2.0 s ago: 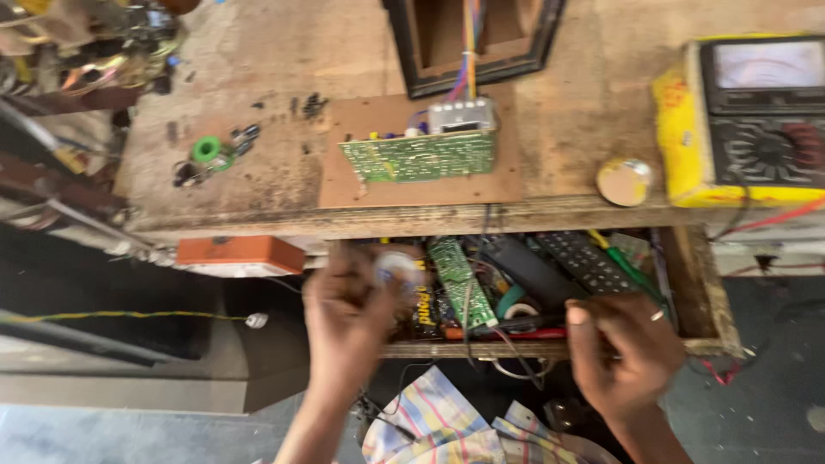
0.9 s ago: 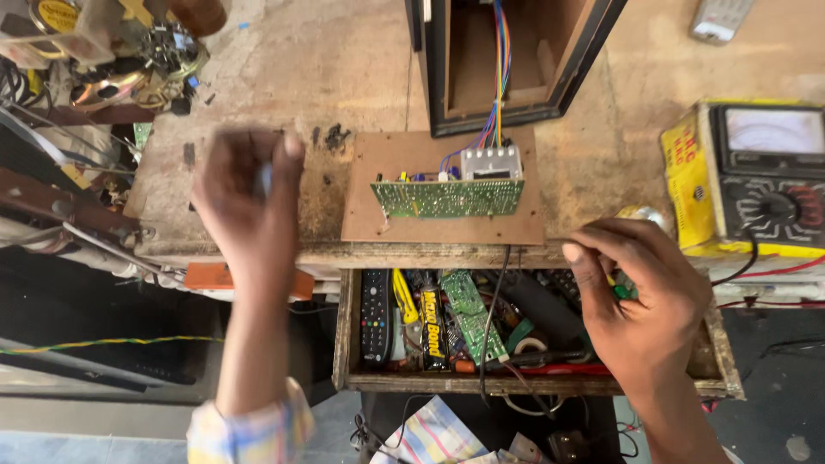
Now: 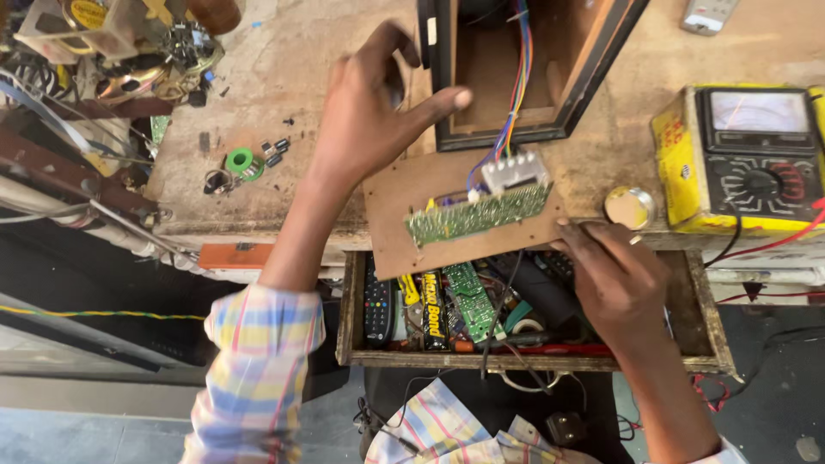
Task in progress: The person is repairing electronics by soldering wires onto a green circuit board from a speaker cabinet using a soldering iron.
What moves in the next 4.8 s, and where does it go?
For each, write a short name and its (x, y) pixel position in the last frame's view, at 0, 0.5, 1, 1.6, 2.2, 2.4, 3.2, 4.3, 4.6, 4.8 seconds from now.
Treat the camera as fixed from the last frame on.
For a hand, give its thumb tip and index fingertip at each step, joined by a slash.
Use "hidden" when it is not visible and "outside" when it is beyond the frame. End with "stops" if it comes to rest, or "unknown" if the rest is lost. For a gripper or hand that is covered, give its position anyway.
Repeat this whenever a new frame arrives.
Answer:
green circuit board on wooden panel: (470, 214) (474, 220) (507, 210) (485, 214) stops
blue solder wire spool: (325, 231) (348, 265) (374, 284) (364, 323) (506, 342) (548, 337) hidden hidden (606, 252) (489, 278)
left hand: (457, 101)/(405, 73) (406, 263)/(387, 231) (393, 275)/(411, 249) (396, 311)/(392, 311) (552, 338)/(538, 333) (599, 335)/(597, 327) (634, 188)/(650, 179) (646, 194)/(658, 176) (642, 218)/(638, 222) (519, 238)/(514, 235)
right hand: (563, 238)/(562, 219) (554, 266)/(573, 223) (618, 221)/(624, 206) (559, 319)/(560, 297) (574, 343)/(572, 329) (620, 327)/(624, 319) outside outside outside (782, 349)/(815, 342)

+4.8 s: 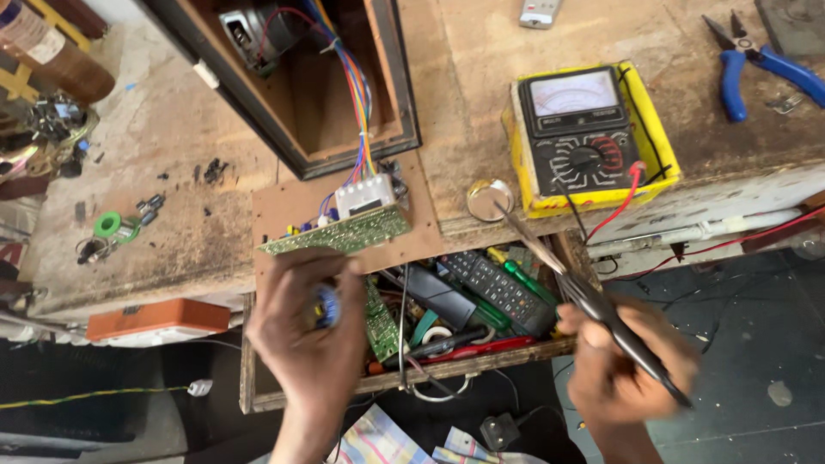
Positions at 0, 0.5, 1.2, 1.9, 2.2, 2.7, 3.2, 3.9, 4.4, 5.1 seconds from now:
green circuit board on wooden panel: (342, 231) (342, 231) (342, 231) (342, 231) (341, 246) (360, 211) (393, 263) (360, 143) (350, 111) (410, 215)
blue solder wire spool: (326, 307) (239, 339) (253, 328) (247, 332) hidden hidden hidden (400, 362) (344, 328) hidden
soldering iron: (586, 296) (558, 276) (468, 341) (455, 326) (479, 235) (569, 115) (494, 85) outside outside (550, 234)
black speaker cabinet: (303, 71) (303, 71) (303, 71) (303, 71) (303, 71) (303, 71) (303, 71) (303, 71) (303, 71) (333, 46)
left hand: (351, 263)/(347, 261) (265, 301)/(260, 299) (270, 287)/(265, 289) (262, 302)/(255, 304) (275, 334)/(265, 327) (256, 326)/(241, 321) (404, 434)/(386, 425) (433, 319)/(420, 326) (384, 293)/(379, 296) (339, 171)/(291, 177)
right hand: (597, 321)/(621, 309) (561, 293)/(597, 287) (498, 366)/(505, 346) (454, 370)/(461, 351) (444, 292)/(453, 268) (468, 212)/(528, 183) (431, 218)/(482, 153) (362, 24)/outside (358, 135)/(458, 39) (439, 305)/(507, 267)

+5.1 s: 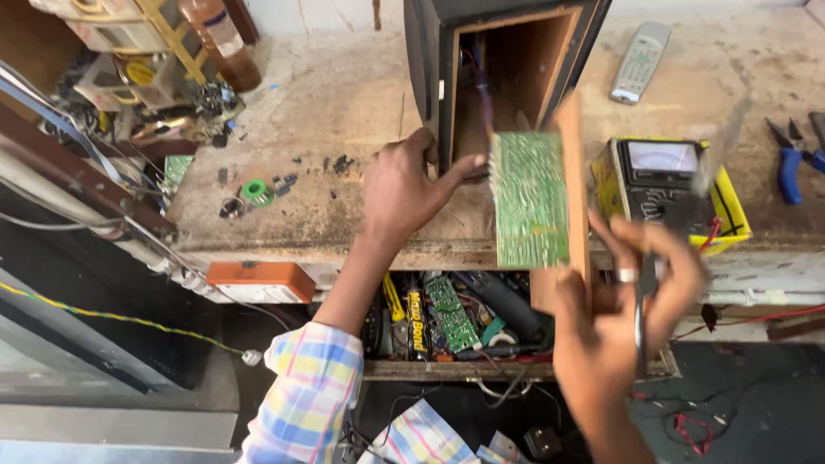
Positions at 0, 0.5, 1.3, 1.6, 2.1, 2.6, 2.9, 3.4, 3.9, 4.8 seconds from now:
green circuit board on wooden panel: (539, 204) (499, 272) (497, 291) (487, 272) stops
blue solder wire spool: hidden hidden (394, 309) (397, 346) (403, 417) (374, 365) (377, 343) (372, 358) (378, 350) (371, 352)
soldering iron: (690, 213) (680, 328) (581, 359) (651, 375) (526, 376) (574, 365) (606, 386) (715, 367) outside (730, 340)
black speaker cabinet: (500, 71) (511, 96) (495, 126) stops
left hand: (476, 165)/(427, 165) (463, 174)/(435, 175) (426, 297)/(435, 283) (351, 298)/(367, 295) (436, 414)/(435, 419) (401, 349)/(398, 352) (398, 324)/(398, 324) (392, 335)/(392, 339) (396, 328)/(399, 334) (375, 329)/(384, 329)
right hand: (569, 268)/(650, 233) (540, 359)/(631, 343) (449, 385)/(526, 371) (509, 375)/(589, 380) (465, 412)/(501, 421) (550, 416)/(569, 412) (641, 451)/(661, 407) (742, 443)/(731, 417) outside (740, 422)/(759, 388)

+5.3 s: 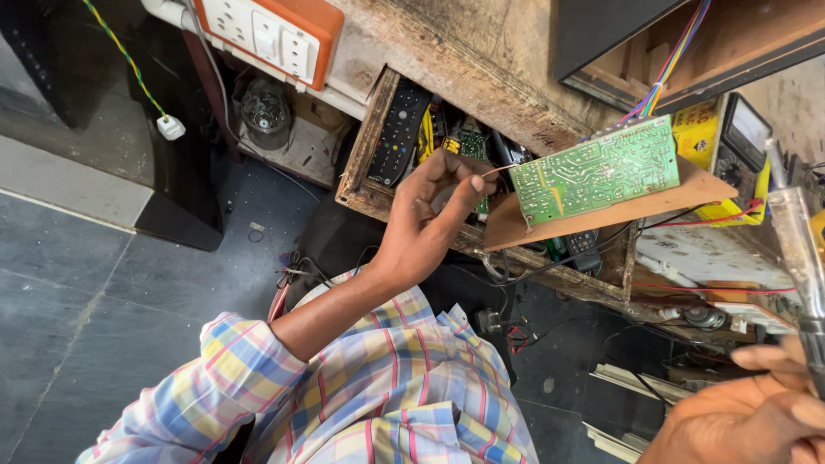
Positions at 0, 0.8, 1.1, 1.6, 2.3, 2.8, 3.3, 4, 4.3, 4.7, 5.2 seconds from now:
green circuit board on wooden panel: (598, 179) (596, 179) (625, 189) (667, 234) (606, 181) stops
blue solder wire spool: (445, 200) (465, 262) (473, 286) (462, 278) (447, 265) (497, 195) (498, 208) stops
soldering iron: (807, 296) (805, 215) outside outside outside outside outside (649, 308) (652, 303) (653, 311) (648, 301)
left hand: (479, 180)/(475, 186) (474, 236)/(474, 242) (513, 279)/(512, 273) (652, 400)/(689, 381) (480, 251)/(487, 239) (541, 179)/(528, 180) (542, 198)/(534, 192) (541, 195)/(524, 199) stops
right hand: (757, 362)/(792, 349) (673, 215)/(803, 217) (723, 213)/outside (788, 231)/outside (698, 225)/outside (676, 232)/outside (787, 342)/outside (691, 363)/(698, 327) (682, 345)/(693, 319) (676, 354)/(698, 324) (671, 348)/(686, 323)

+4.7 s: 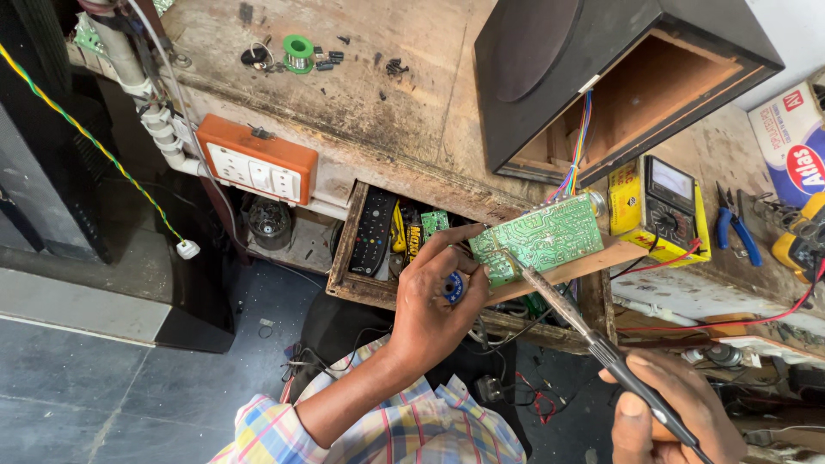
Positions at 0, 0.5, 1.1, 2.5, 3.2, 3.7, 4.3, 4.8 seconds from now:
left hand: (485, 272)/(471, 276) (484, 268)/(473, 273) (486, 269)/(474, 273) (488, 268)/(475, 271) (491, 266)/(480, 265) (496, 274)/(486, 268) stops
right hand: (629, 387)/(643, 356) (626, 382)/(634, 357) (621, 382)/(630, 354) (622, 390)/(633, 362) (609, 389)/(624, 359) stops

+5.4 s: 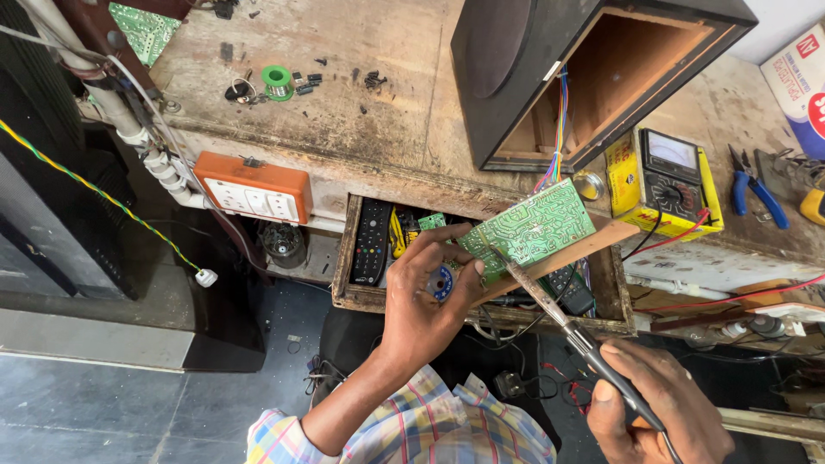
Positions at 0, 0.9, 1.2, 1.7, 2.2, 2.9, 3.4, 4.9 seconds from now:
green circuit board on wooden panel: (531, 236) (489, 265) (489, 265) (527, 243) (531, 249) (530, 253) stops
blue solder wire spool: (440, 284) (266, 368) (219, 391) (419, 286) (441, 291) stops
soldering iron: (580, 340) hidden hidden (607, 344) (593, 354) (586, 351) (584, 356) (575, 362)
left hand: (475, 268)/(469, 262) (217, 428)/(210, 425) (236, 372)/(230, 374) (450, 265)/(443, 257) (469, 268)/(461, 261) (474, 275)/(467, 265) (476, 274)/(471, 265) (475, 271)/(464, 267)

